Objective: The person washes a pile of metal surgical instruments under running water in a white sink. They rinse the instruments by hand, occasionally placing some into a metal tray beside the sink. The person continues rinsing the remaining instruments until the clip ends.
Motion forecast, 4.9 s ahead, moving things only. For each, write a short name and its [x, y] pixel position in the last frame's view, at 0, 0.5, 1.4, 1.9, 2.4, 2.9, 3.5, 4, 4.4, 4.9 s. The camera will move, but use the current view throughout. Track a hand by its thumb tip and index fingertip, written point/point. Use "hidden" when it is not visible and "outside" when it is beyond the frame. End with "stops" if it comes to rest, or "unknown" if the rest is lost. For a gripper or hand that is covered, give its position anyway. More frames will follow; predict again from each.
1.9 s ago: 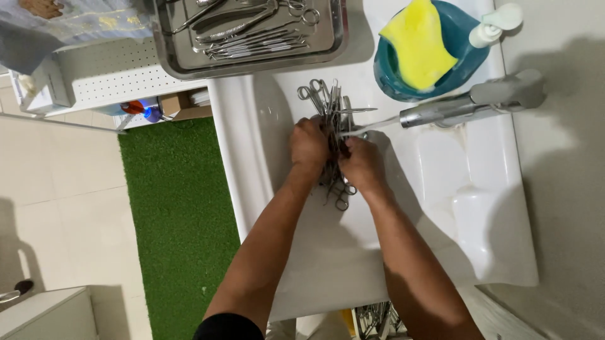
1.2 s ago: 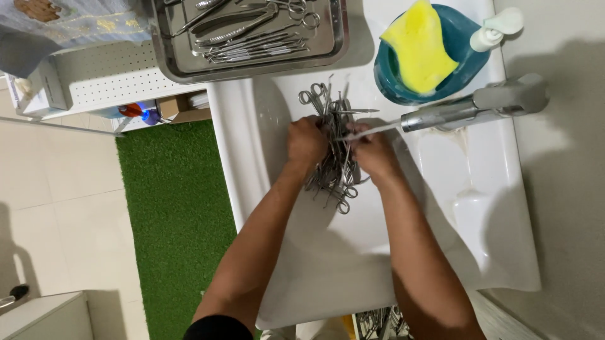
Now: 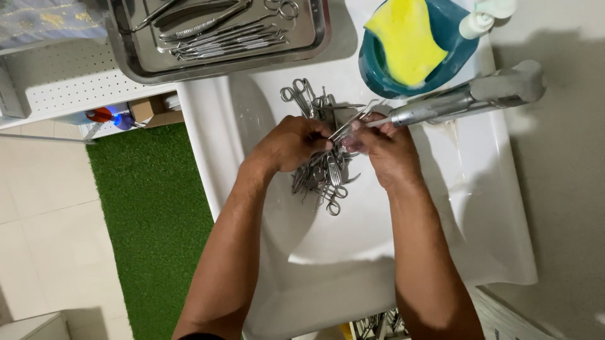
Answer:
bunch of thin metal probes: [344, 128] [336, 152] [337, 139] [346, 142] [352, 147] [332, 124] [204, 35] [220, 39] stops
left hand: [331, 144]/[330, 138] [336, 162]/[330, 168] [334, 147]/[331, 137] [342, 133]/[337, 123] [356, 136]/[363, 121] [323, 107]/[325, 97] [153, 27]/[155, 30] [304, 133]/[298, 117] [314, 132]/[304, 128] [297, 132]/[294, 126]
right hand: [356, 124]/[357, 122] [374, 119]/[380, 113] [341, 155]/[337, 147] [347, 153]/[344, 150] [348, 158]/[348, 150] [346, 147]/[343, 148] [340, 135]/[338, 131] [355, 136]/[352, 133] [350, 140]/[346, 137] [331, 154]/[329, 136]

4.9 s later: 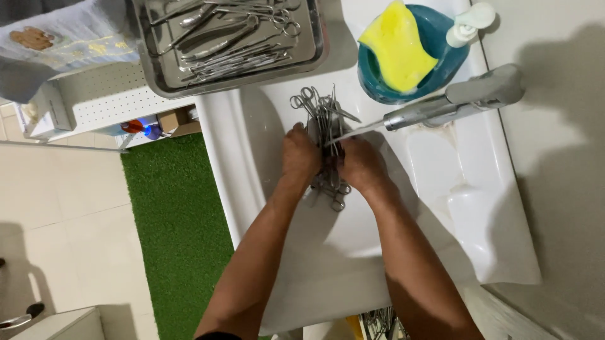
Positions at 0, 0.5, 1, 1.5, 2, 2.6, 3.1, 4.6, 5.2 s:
bunch of ring-handled steel forceps: [337, 192] [331, 194] [330, 186] [330, 166] [331, 144] [355, 131] [364, 133] [369, 146] [352, 155]
left hand: [307, 139]/[303, 134] [333, 159]/[320, 135] [324, 131]/[314, 138] [329, 116]/[333, 151] [323, 123]/[334, 142] [323, 113]/[329, 133] [314, 101]/[329, 119] [299, 107]/[306, 121] [306, 138]/[304, 135]
right hand: [339, 160]/[337, 143] [336, 184]/[338, 175] [334, 183]/[339, 179] [342, 178]/[333, 170] [342, 153]/[336, 143] [360, 137]/[361, 133] [361, 128]/[364, 125] [363, 129]/[361, 121] [339, 144]/[343, 148]

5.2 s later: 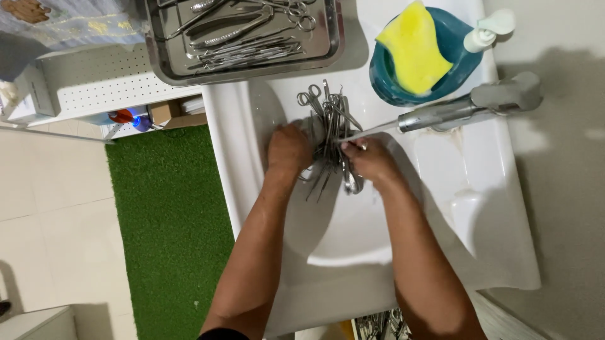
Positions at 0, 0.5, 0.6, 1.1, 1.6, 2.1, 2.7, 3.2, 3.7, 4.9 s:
bunch of ring-handled steel forceps: [357, 159] [348, 140] [349, 140] [352, 140] [364, 139] [370, 144] [371, 147] [363, 137] [353, 139] [359, 146]
left hand: [306, 139]/[304, 136] [280, 110]/[292, 117] [273, 114]/[288, 118] [325, 108]/[326, 113] [348, 119]/[348, 101] [375, 149]/[378, 113] [369, 144]/[373, 128] [354, 132]/[348, 116] [353, 122]/[363, 122] [363, 151]/[366, 150]
right hand: [340, 146]/[343, 151] [349, 144]/[351, 127] [343, 139]/[342, 133] [351, 143]/[342, 126] [372, 119]/[368, 121] [380, 119]/[366, 118] [391, 118]/[376, 122] [391, 118]/[375, 117] [360, 130]/[352, 139] [374, 136]/[365, 122]

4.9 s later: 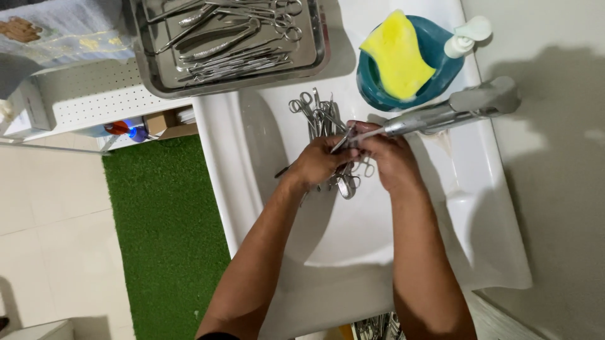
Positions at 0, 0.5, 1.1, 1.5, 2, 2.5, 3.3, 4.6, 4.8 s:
bunch of ring-handled steel forceps: [350, 149] [347, 143] [342, 145] [344, 151] [309, 145] [324, 150] [292, 180] [297, 169] [297, 157]
left hand: [354, 153]/[357, 153] [350, 151]/[351, 149] [337, 152]/[340, 145] [349, 168]/[350, 162] [314, 133]/[315, 129] [333, 142]/[335, 137] [299, 176]/[298, 169] [308, 169]/[301, 158] [310, 151]/[310, 145]
right hand: [363, 139]/[354, 125] [358, 132]/[356, 125] [365, 126]/[354, 130] [367, 122]/[352, 131] [362, 126]/[361, 129] [398, 125]/[390, 108] [356, 119]/[355, 123] [359, 144]/[348, 140] [360, 130]/[357, 127]

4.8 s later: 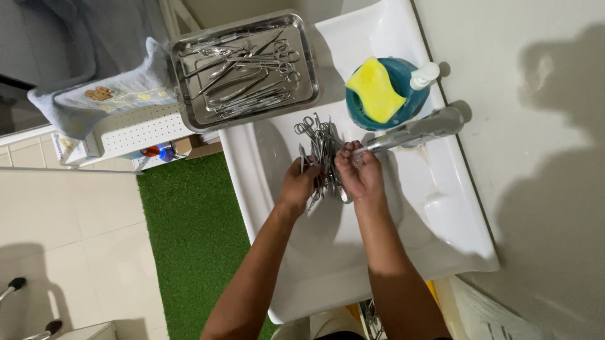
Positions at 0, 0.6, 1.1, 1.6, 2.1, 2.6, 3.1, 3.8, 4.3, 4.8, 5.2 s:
bunch of ring-handled steel forceps: [308, 172] [334, 159] [302, 127] [240, 83] [240, 77] [251, 104] stops
steel instrument with thick ribbed handle: [342, 191] [342, 191] [342, 191] [342, 191] [347, 174] [333, 182] [342, 174] [338, 168] [342, 173] [330, 171] [284, 132]
left hand: [318, 167]/[319, 161] [341, 150]/[349, 145] [313, 137]/[310, 132] [246, 104]/[246, 85] [244, 94]/[235, 65] [312, 215]/[311, 206] [335, 181]/[332, 168] [331, 170]/[335, 163] [341, 177]/[340, 175] [330, 182]/[333, 166] [289, 146]/[286, 131]
right hand: [359, 147]/[356, 146] [349, 174]/[352, 164] [330, 161]/[337, 160] [342, 162]/[348, 163] [339, 178]/[344, 170] [340, 171]/[340, 165] [342, 170]/[341, 163] [351, 169]/[349, 163] [355, 158]/[353, 156] [347, 161]/[344, 163] [334, 172]/[337, 173]

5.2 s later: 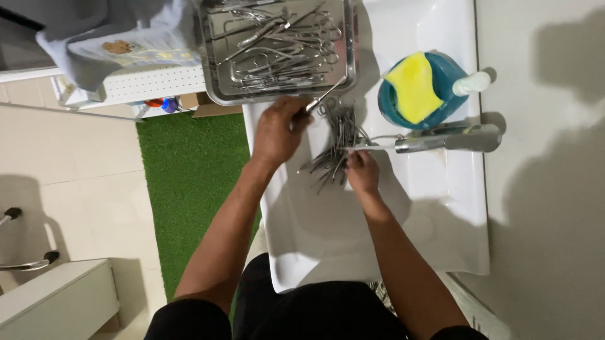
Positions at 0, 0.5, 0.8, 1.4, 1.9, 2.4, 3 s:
steel instrument with thick ribbed handle: [314, 103] [269, 50] [278, 53] [263, 60] [263, 60] hidden hidden
chrome faucet lever: [472, 137] [472, 137] [472, 137] [472, 137] [472, 137] [435, 158] hidden
left hand: [311, 118]/[311, 101] [261, 60]/[273, 43] [264, 61]/[270, 32] [320, 163]/[327, 150] [315, 185]/[319, 176] [316, 270]/[293, 232] [237, 247]/[229, 225]
right hand: [348, 151]/[350, 152] [377, 130]/[367, 146] [359, 152]/[358, 145] [354, 190]/[355, 173] [411, 189]/[419, 169] [386, 209]/[390, 181] [398, 168]/[411, 143]

